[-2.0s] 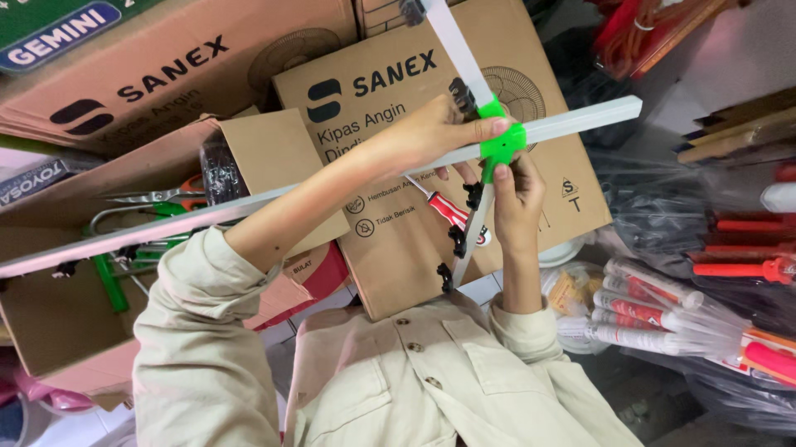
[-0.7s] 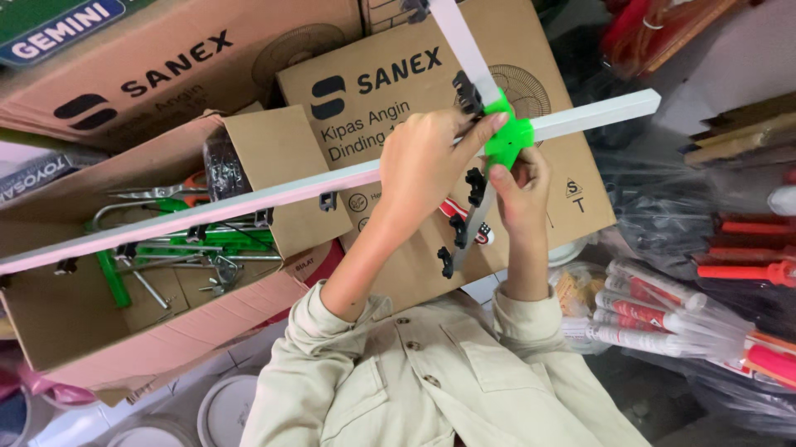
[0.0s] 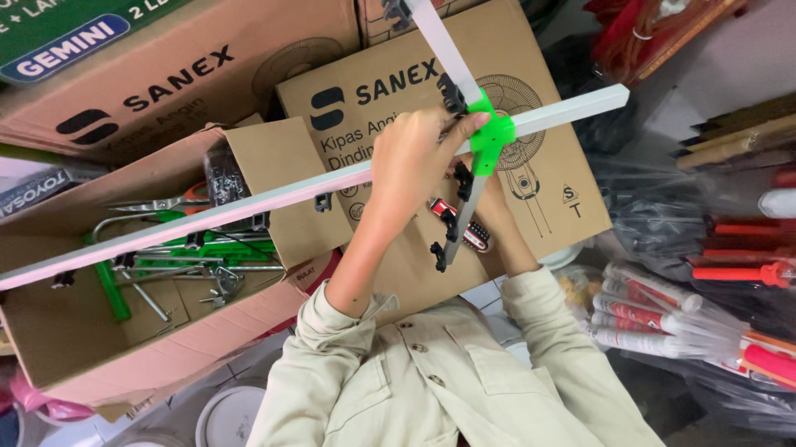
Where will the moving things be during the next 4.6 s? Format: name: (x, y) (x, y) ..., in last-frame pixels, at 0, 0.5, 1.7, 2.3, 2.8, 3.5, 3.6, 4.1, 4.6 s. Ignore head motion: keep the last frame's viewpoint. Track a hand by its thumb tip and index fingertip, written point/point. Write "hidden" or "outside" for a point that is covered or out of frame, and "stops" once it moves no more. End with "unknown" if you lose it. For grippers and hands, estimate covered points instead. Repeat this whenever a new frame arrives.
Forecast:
aluminium antenna frame with green connector: (491, 135) (489, 132) (496, 135) (498, 139) (499, 142) (502, 129) (501, 121) (494, 122) (493, 123)
small silver screw: hidden (553, 172) (498, 148) (500, 153) (501, 157) (500, 131) (500, 117) (489, 108) (487, 110)
left hand: (486, 117)/(459, 149) (484, 117)/(455, 135) (491, 125)/(453, 150) (494, 130)/(458, 151) (495, 137)/(456, 158) (495, 102)/(474, 129) (493, 96)/(470, 127) (467, 155)/(472, 93) (456, 157)/(488, 92)
right hand: (453, 168)/(455, 171) (554, 184)/(555, 178) (491, 164)/(503, 152) (492, 161)/(508, 154) (495, 166)/(545, 169) (544, 131)/(545, 107) (552, 122)/(546, 99) (539, 119)/(535, 106) (537, 113)/(532, 101)

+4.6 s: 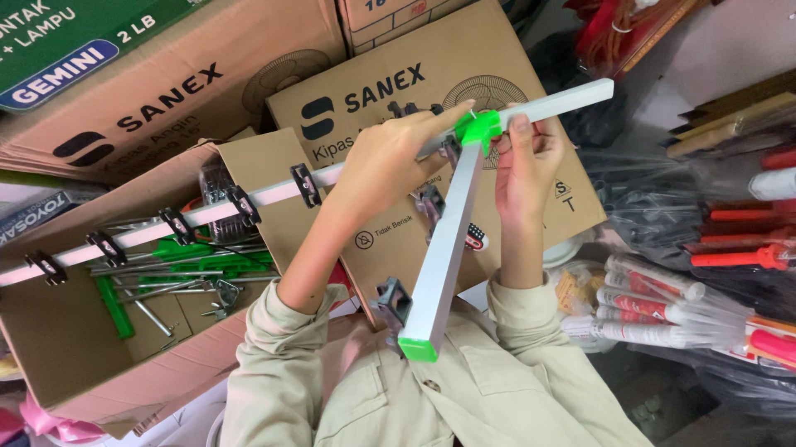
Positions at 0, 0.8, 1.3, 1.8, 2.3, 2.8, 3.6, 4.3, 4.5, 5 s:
aluminium antenna frame with green connector: (478, 128) (478, 133) (479, 123) (491, 126) (491, 141) (493, 143) (494, 144) (494, 144) (491, 145) (492, 137)
small silver screw: (471, 115) hidden hidden hidden hidden hidden hidden hidden hidden (493, 152)
left hand: (443, 164)/(469, 98) (457, 151)/(436, 152) (463, 133)/(459, 135) (468, 133)/(457, 122) (468, 151)/(453, 151) (466, 154)/(451, 149) (472, 156)/(454, 155) (470, 155)/(458, 144) (470, 155)/(460, 143) (473, 153)/(442, 152)
right hand: (521, 116)/(516, 104) (506, 133)/(493, 113) (508, 116)/(494, 101) (561, 121)/(515, 98) (502, 148)/(497, 95) (497, 134)/(482, 118) (510, 148)/(499, 131) (511, 148)/(503, 132) (498, 144)/(492, 135) (522, 152)/(507, 122)

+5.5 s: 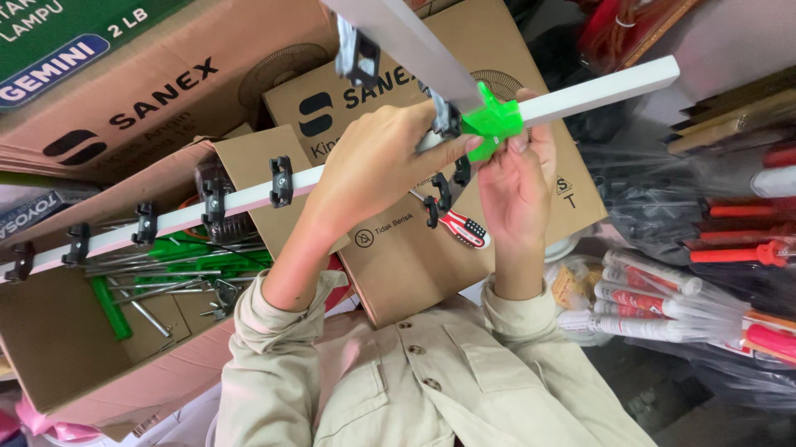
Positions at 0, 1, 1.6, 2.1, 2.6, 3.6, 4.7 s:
aluminium antenna frame with green connector: (493, 122) (470, 97) (479, 100) (484, 110) (485, 110) (478, 85) (491, 104)
small silver screw: (496, 140) hidden hidden hidden hidden (522, 157) hidden
left hand: (470, 146)/(420, 146) (437, 128)/(469, 68) (451, 131)/(479, 83) (434, 141)/(476, 105) (434, 143)/(482, 102) (455, 112)/(421, 121) (440, 135)/(438, 109)
right hand: (519, 138)/(523, 96) (490, 168)/(486, 153) (399, 148)/(403, 126) (409, 177)/(409, 147) (404, 172)/(406, 146) (510, 159)/(539, 163) (493, 131)/(533, 142)

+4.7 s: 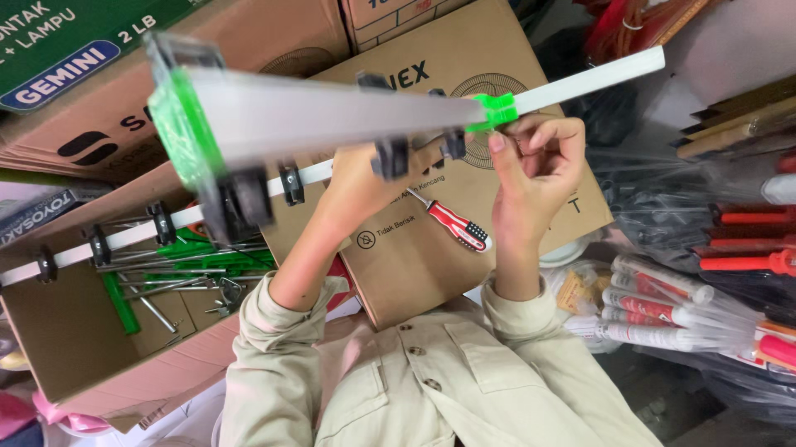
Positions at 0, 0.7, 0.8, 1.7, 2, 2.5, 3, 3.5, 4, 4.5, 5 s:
aluminium antenna frame with green connector: (493, 112) (496, 119) (494, 116) (503, 127) (485, 118) (479, 123) stops
left hand: (442, 142)/(440, 117) (452, 152)/(447, 129) (451, 150)/(447, 126) (460, 157)/(458, 137) (465, 140)/(433, 156) (465, 140)/(462, 130) (457, 140)/(457, 129) stops
right hand: (494, 138)/(535, 148) (490, 138)/(506, 139) (488, 139)/(503, 138) (481, 143)/(509, 149) (483, 138)/(499, 136) (466, 146)/(498, 136) (478, 147)/(496, 127) (469, 155)/(511, 138) (468, 150)/(504, 138) stops

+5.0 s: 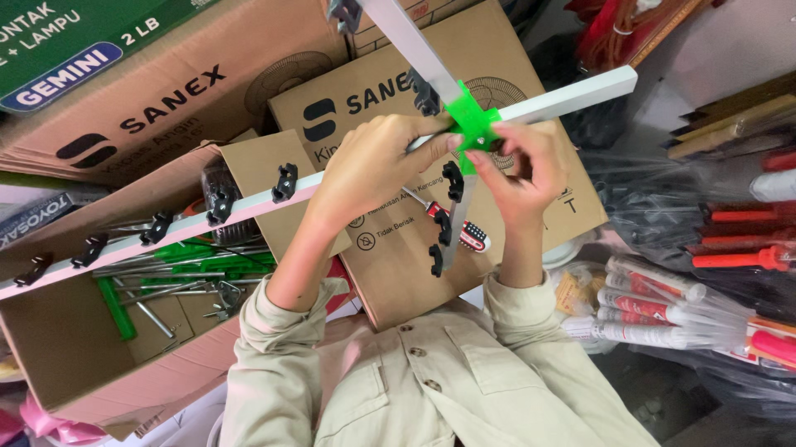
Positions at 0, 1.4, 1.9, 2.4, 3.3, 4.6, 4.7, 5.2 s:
aluminium antenna frame with green connector: (474, 124) (475, 111) (462, 110) (463, 117) (466, 121) (478, 126) (471, 126) (468, 129)
red, white and black screwdriver: (439, 214) (439, 214) (439, 217) (532, 208) (506, 225) (493, 234) (497, 232) (500, 235)
small silver screw: (480, 140) (479, 117) (466, 116) (468, 128) (473, 136) hidden hidden hidden
left hand: (456, 144)/(453, 133) (439, 140)/(441, 107) (464, 124)/(412, 116) (440, 140)/(406, 121) (434, 153)/(413, 68) (442, 153)/(435, 117) (441, 150)/(431, 116) (448, 147)/(434, 118)
right hand: (470, 151)/(503, 140) (512, 152)/(510, 148) (450, 253)/(459, 213) (523, 236)/(526, 219) (495, 249)/(511, 217) (488, 261)/(484, 244) (513, 256)/(477, 246) (517, 258)/(482, 252)

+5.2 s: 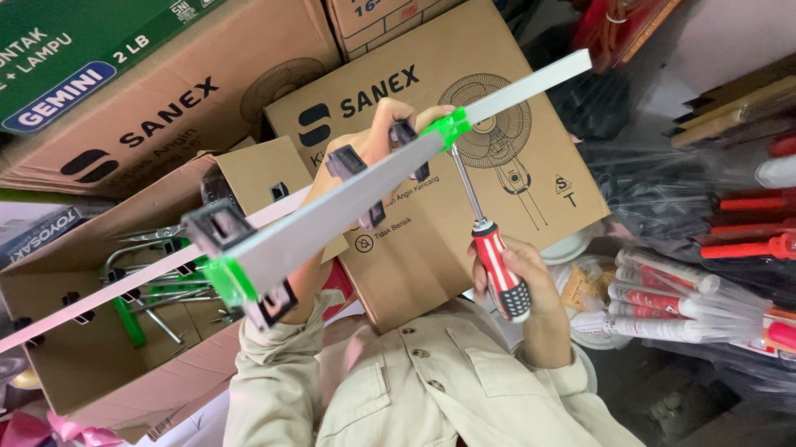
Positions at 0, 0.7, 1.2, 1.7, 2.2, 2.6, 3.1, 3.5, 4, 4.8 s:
aluminium antenna frame with green connector: (448, 127) (446, 128) (445, 133) (438, 124) (438, 128) (440, 142) (438, 140) (434, 136) stops
red, white and black screwdriver: (485, 232) (474, 230) (475, 224) (471, 226) (470, 214) (465, 228) (464, 212) (445, 213) (439, 203) (439, 203)
small silver screw: hidden hidden hidden hidden (436, 121) (437, 132) hidden hidden hidden (436, 147)
left hand: (429, 146)/(413, 117) (426, 147)/(405, 126) (414, 165)/(405, 137) (406, 163)/(408, 121) (396, 181)/(408, 163) (399, 194)/(401, 179) (399, 195)/(429, 141) (422, 184)/(426, 149) (417, 165)/(412, 136) (403, 126)/(408, 113)
right hand: (506, 254)/(474, 249) (502, 247)/(468, 250) (481, 247)/(473, 230) (481, 260)/(469, 243) (464, 224)/(469, 202) (492, 228)/(460, 239) (462, 222)/(459, 208) (433, 218)/(443, 202) (433, 206)/(442, 175) (452, 169)/(453, 127)

